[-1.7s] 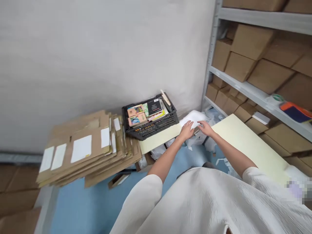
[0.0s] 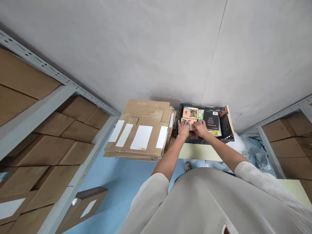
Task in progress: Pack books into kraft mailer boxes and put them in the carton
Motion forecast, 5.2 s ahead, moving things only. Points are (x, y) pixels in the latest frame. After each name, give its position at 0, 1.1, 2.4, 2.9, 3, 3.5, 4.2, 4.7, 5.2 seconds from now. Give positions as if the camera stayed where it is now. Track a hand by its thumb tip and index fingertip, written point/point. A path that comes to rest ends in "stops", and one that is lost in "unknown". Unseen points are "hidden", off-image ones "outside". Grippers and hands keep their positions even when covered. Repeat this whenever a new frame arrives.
small pink illustrated books: (191, 124) (190, 123) (259, 144) (301, 209) (303, 216) (303, 215) (296, 207) (291, 208) (291, 210)
left hand: (187, 128)/(190, 125) (186, 128)/(187, 129) (252, 142)/(258, 142) (291, 200)/(297, 204) (294, 205)/(298, 210) (295, 204)/(298, 211) (284, 198)/(287, 204) (275, 200)/(282, 201) (276, 203)/(281, 206)
right hand: (195, 130)/(191, 127) (195, 127)/(195, 129) (265, 148)/(259, 142) (307, 215)/(298, 207) (309, 223)/(300, 214) (309, 226)/(300, 218) (291, 217)/(286, 208) (283, 212)/(283, 208) (282, 213)/(288, 213)

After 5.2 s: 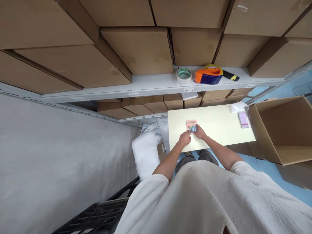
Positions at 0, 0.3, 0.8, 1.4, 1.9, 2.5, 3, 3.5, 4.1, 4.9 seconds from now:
small pink illustrated books: (192, 126) (192, 127) (192, 127) (185, 127) (185, 127) (185, 127) (185, 126) (184, 125) (188, 126) (180, 126)
left hand: (189, 137)/(191, 131) (191, 140)/(192, 131) (193, 138)/(192, 131) (179, 131)/(182, 130) (182, 135)/(184, 130) (188, 136)/(184, 130) (183, 132)/(180, 124) (180, 134)/(180, 128) (183, 131)/(186, 128) (180, 141)/(183, 134)
right hand: (195, 132)/(194, 125) (194, 132)/(195, 126) (193, 131)/(193, 130) (194, 126)/(193, 124) (190, 132)/(189, 128) (188, 130)/(190, 126) (186, 127)/(185, 129) (185, 133)/(182, 131) (191, 131)/(189, 129) (189, 140)/(184, 134)

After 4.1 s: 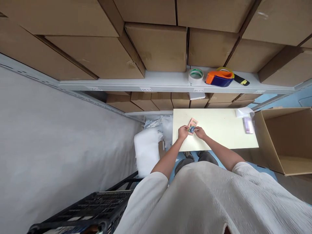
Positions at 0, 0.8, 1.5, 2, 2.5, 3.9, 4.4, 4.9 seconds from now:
small pink illustrated books: (192, 126) (184, 126) (178, 117) stops
black and yellow utility knife: (241, 80) (241, 80) (241, 80) (241, 80) (241, 80) (240, 125) (235, 129) (236, 123)
left hand: (187, 130)/(190, 128) (183, 140)/(187, 133) (181, 132)/(181, 122) (182, 133)/(182, 124) (194, 132)/(194, 125) (219, 133)/(220, 130) (216, 137)/(218, 133) (212, 135)/(213, 132)
right hand: (195, 131)/(193, 129) (192, 140)/(188, 133) (187, 135)/(184, 123) (191, 135)/(188, 125) (221, 115)/(218, 111) (242, 131)/(242, 129) (238, 135)/(238, 132) (237, 123)/(234, 120)

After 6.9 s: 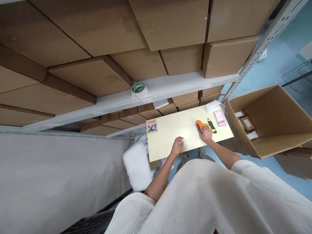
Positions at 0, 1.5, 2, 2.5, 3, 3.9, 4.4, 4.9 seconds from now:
clear bubble wrap sheet: hidden hidden hidden hidden hidden (146, 162) (136, 164) (127, 158)
left hand: (182, 143)/(184, 139) (161, 161)/(160, 156) (140, 184)/(137, 179) (133, 183)/(129, 179) (139, 172)/(137, 170) (144, 169)/(143, 167) (136, 169)/(134, 167) (129, 165)/(128, 160)
right hand: (200, 132)/(201, 129) (169, 144)/(169, 144) (142, 166)/(143, 165) (133, 163)/(133, 163) (140, 158)/(140, 158) (145, 159)/(145, 159) (134, 162)/(134, 162) (133, 150)/(133, 148)

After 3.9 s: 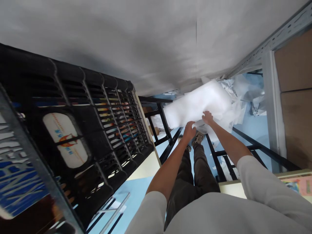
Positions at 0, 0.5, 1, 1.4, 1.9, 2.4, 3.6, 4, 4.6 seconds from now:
clear bubble wrap sheet: (200, 122) (203, 119) (231, 133) (250, 171) (250, 187) (241, 179) (241, 182) (236, 179) (238, 176)
left hand: (194, 127)/(196, 122) (198, 127)/(202, 122) (223, 157)/(233, 153) (253, 210)/(267, 209) (247, 220)/(253, 216) (242, 216)/(244, 207) (241, 214)/(247, 208) (242, 208)/(251, 202) (238, 195)/(251, 188)
right hand: (202, 115)/(201, 112) (206, 115)/(203, 110) (251, 162)/(250, 151) outside/(275, 220) outside/(256, 231) (255, 223)/(259, 215) (263, 233)/(265, 223) (247, 219)/(254, 211) (262, 203)/(263, 195)

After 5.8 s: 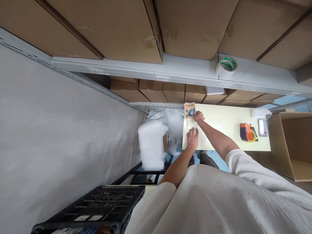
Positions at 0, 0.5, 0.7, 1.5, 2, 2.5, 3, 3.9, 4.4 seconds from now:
small pink illustrated books: (190, 110) (218, 118) (220, 126) (215, 130) (214, 130) (214, 130) (214, 129) (213, 129) (223, 131)
left hand: (196, 139)/(198, 128) (196, 140)/(196, 128) (196, 139)/(196, 129) (211, 141)/(214, 135) (211, 143)/(217, 137) (210, 145)/(217, 137) (207, 138)/(210, 129) (210, 138)/(211, 132) (220, 132)/(216, 125)
right hand: (193, 115)/(194, 114) (221, 122)/(219, 121) (223, 131)/(221, 130) (222, 136)/(224, 134) (221, 135)/(222, 132) (221, 135)/(220, 132) (211, 136)/(209, 132) (214, 133)/(214, 132) (224, 133)/(225, 133)

